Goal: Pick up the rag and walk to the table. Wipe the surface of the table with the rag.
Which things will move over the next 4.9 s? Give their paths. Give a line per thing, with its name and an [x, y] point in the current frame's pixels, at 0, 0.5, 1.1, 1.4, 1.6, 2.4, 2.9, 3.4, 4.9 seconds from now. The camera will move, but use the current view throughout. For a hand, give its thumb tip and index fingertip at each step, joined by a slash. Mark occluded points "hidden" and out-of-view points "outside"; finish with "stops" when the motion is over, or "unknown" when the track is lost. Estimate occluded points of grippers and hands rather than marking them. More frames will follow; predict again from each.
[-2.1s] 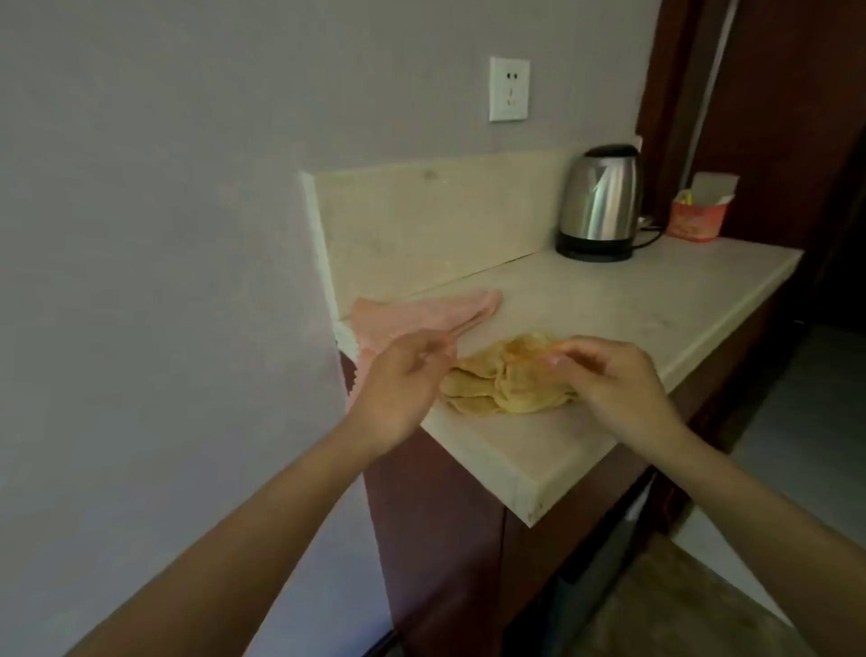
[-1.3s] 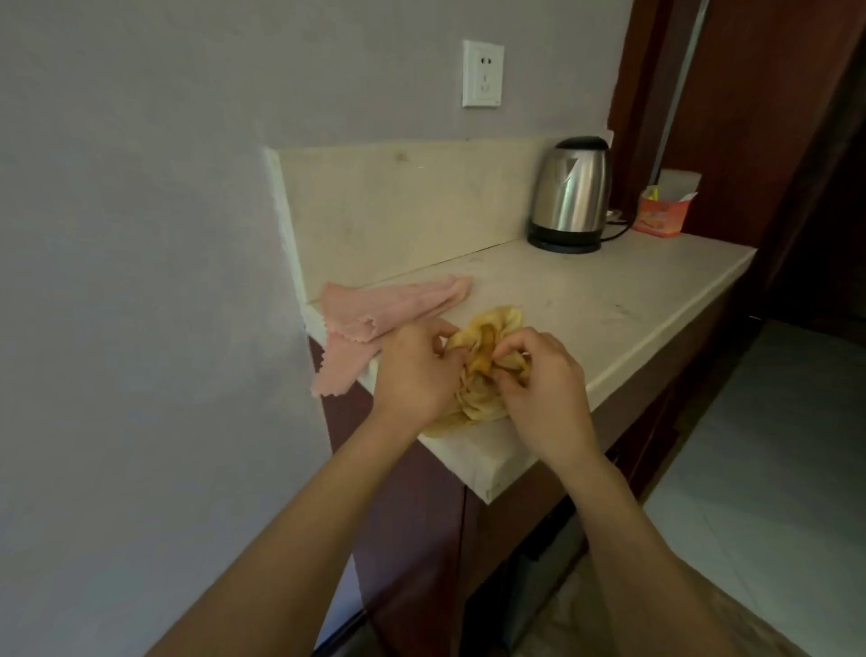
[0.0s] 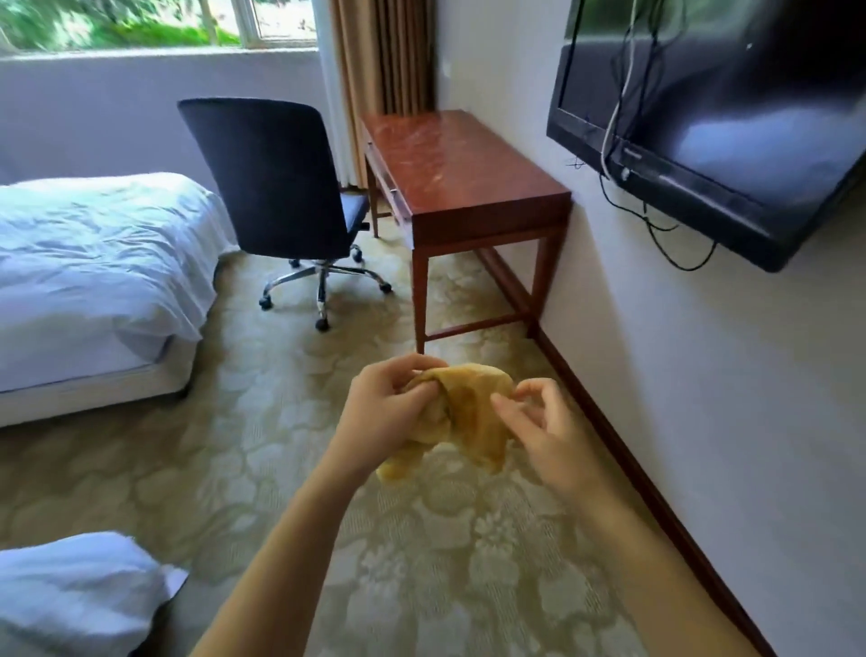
yellow rag: [455, 413] [411, 288] [404, 184] [397, 156] [403, 154] [437, 146] [456, 168] [435, 183] [417, 202]
left hand: [437, 381]/[460, 371] [391, 273]/[401, 273] [388, 188]/[406, 191] [385, 152]/[390, 158] [393, 149]/[395, 151] [425, 136]/[424, 137] [418, 160]/[419, 165] [415, 193]/[411, 188] [406, 220]/[391, 201]
right hand: [491, 395]/[502, 392] [421, 256]/[426, 245] [400, 153]/[404, 141] [405, 145]/[405, 127] [417, 147]/[416, 137] [443, 124]/[432, 138] [459, 154]/[450, 163] [431, 189]/[427, 175] [410, 206]/[401, 197]

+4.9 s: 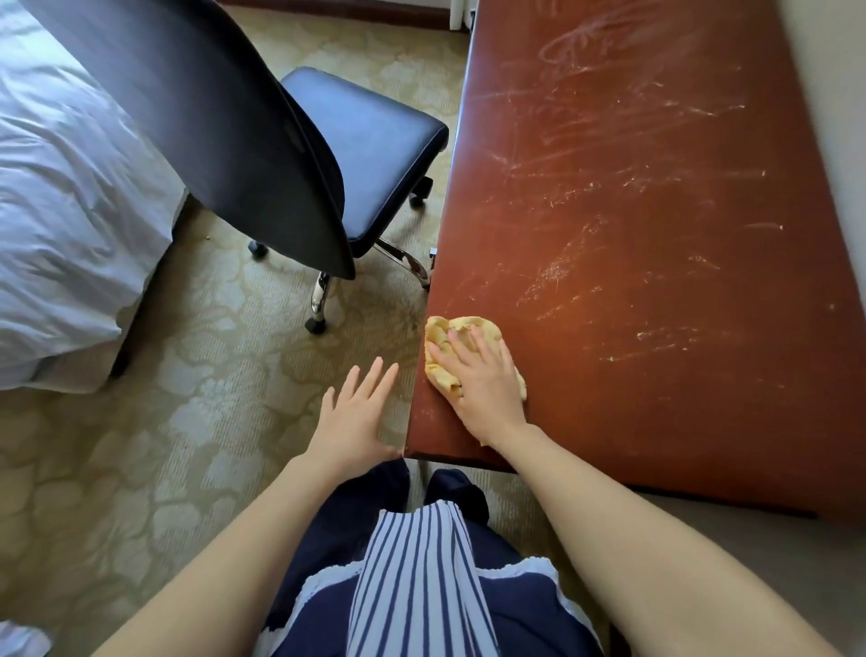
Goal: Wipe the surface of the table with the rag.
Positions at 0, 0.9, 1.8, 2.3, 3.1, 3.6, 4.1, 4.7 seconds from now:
yellow rag: [470, 356] [520, 340] [559, 461] [653, 423] [678, 455] [779, 403] [660, 414] [849, 459]
left hand: [402, 445]/[392, 356] [427, 424]/[430, 352] [477, 408]/[483, 322] [502, 426]/[502, 338] [569, 426]/[515, 324] [565, 443]/[518, 328] stops
right hand: [443, 376]/[429, 338] [491, 340]/[491, 310] [536, 490]/[543, 437] [630, 400]/[646, 377] [650, 488]/[645, 429] [747, 380]/[763, 357] [622, 435]/[630, 381] [812, 437]/[839, 422]

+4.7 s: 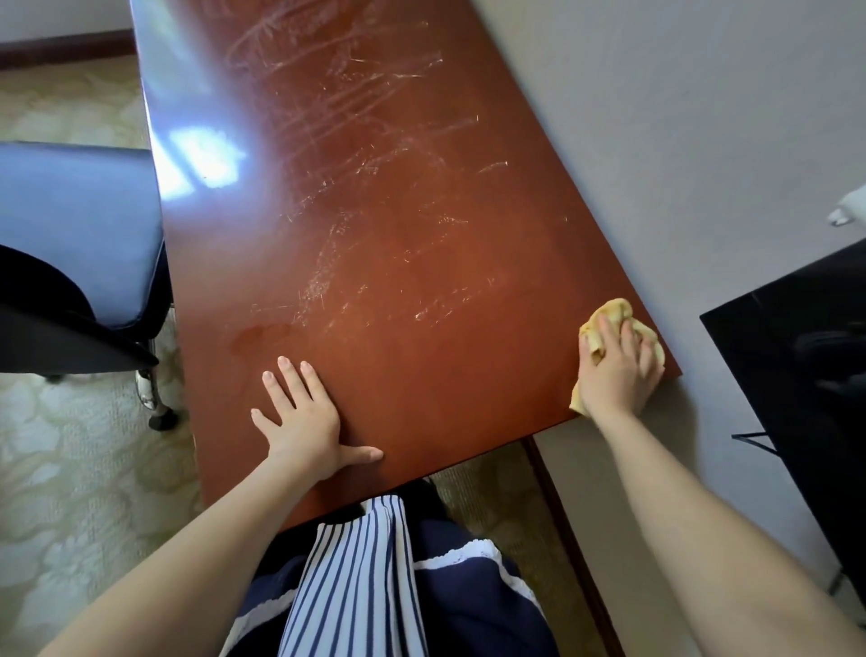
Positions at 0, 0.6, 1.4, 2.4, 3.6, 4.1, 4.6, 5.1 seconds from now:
yellow rag: [616, 347] [491, 355] [627, 360] [477, 415] [453, 396] [564, 327] [477, 337] [593, 381]
left hand: [386, 456]/[298, 364] [384, 455]/[297, 363] [385, 454]/[298, 363] [385, 453]/[300, 363] [380, 454]/[297, 363] [380, 453]/[297, 364] [375, 450]/[300, 360] [435, 437]/[428, 344]
right hand: [585, 341]/[601, 317] [456, 368]/[466, 315] [600, 363]/[610, 329] [490, 447]/[437, 409] [445, 428]/[408, 391] [537, 332]/[537, 305] [446, 352]/[434, 312] [574, 414]/[569, 369]

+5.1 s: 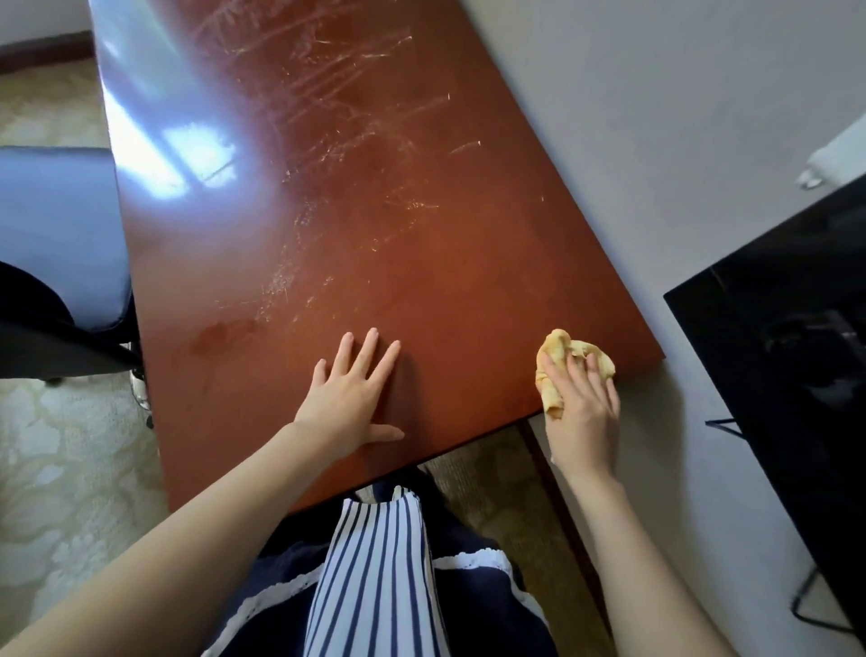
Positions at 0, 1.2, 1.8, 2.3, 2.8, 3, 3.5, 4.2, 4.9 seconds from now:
yellow rag: [571, 368] [482, 392] [514, 316] [368, 361] [423, 357] [406, 306] [292, 349] [319, 358] [177, 356]
left hand: [405, 431]/[395, 335] [384, 418]/[375, 348] [297, 434]/[229, 375] [285, 436]/[232, 376] [281, 438]/[230, 378] [279, 436]/[229, 378] [249, 441]/[207, 382] [210, 466]/[156, 367] [88, 455]/[77, 407]
right hand: [552, 403]/[545, 357] [477, 428]/[444, 380] [489, 319]/[492, 278] [353, 391]/[317, 344] [456, 381]/[391, 355] [412, 318]/[369, 284] [287, 375]/[236, 340] [327, 372]/[279, 347] [174, 387]/[117, 360]

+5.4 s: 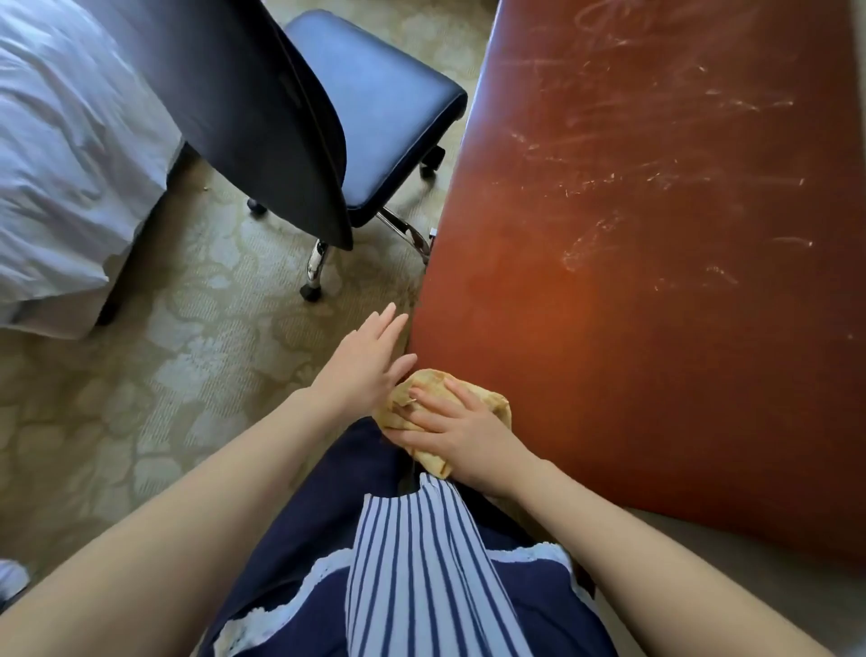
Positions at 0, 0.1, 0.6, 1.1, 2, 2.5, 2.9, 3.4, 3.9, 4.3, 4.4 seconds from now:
yellow rag: [438, 413] [467, 424] [585, 353] [514, 277] [570, 359] [538, 220] [470, 250] [619, 328] [663, 259] [574, 234] [567, 245]
left hand: [414, 351]/[403, 306] [439, 362]/[423, 308] [468, 375]/[448, 307] [445, 355]/[445, 308] [471, 333]/[479, 227] [474, 330]/[458, 227] [471, 295]/[424, 223] [532, 297]/[502, 230] [526, 317]/[506, 231] stops
right hand: [429, 442]/[387, 423] [461, 457]/[420, 438] [581, 381]/[544, 335] [491, 291]/[474, 245] [577, 383]/[558, 319] [525, 238]/[501, 193] [455, 280]/[422, 238] [602, 347]/[592, 286] [636, 257]/[642, 217] [541, 243]/[547, 193] [536, 255]/[537, 204]

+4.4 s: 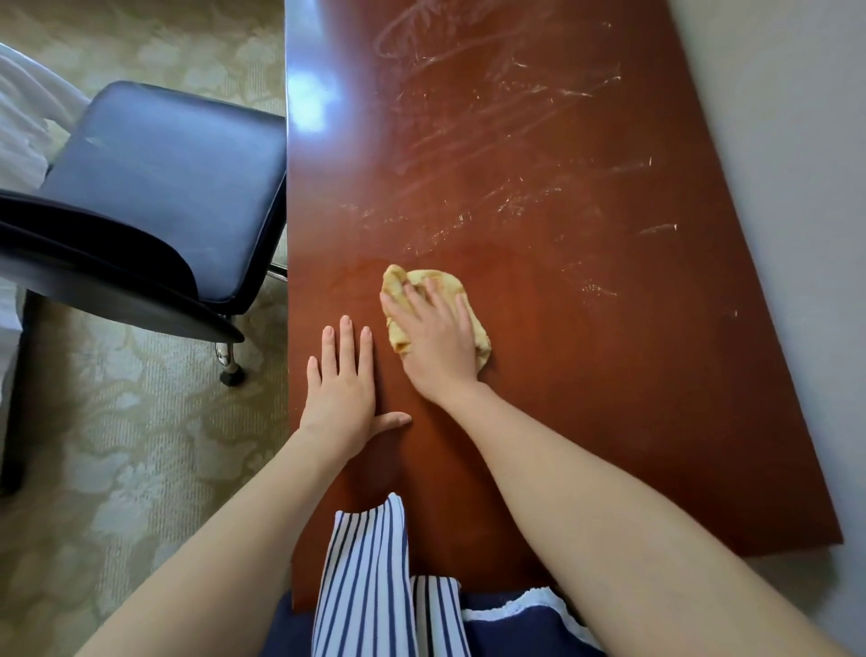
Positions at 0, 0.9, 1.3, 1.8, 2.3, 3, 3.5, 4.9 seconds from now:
yellow rag: [432, 314] [648, 310] [592, 301] [569, 428] [738, 388] [623, 353] [708, 375] [694, 321]
left hand: [412, 410]/[359, 322] [506, 374]/[462, 299] [502, 381]/[463, 302] [507, 398]/[463, 301] [551, 361]/[509, 297] [529, 343]/[506, 298] stops
right hand: [404, 335]/[385, 283] [619, 320]/[623, 268] [562, 316]/[561, 257] [556, 454]/[529, 392] [718, 391]/[724, 338] [598, 375]/[582, 318] [706, 399]/[689, 333] [672, 322]/[678, 280]

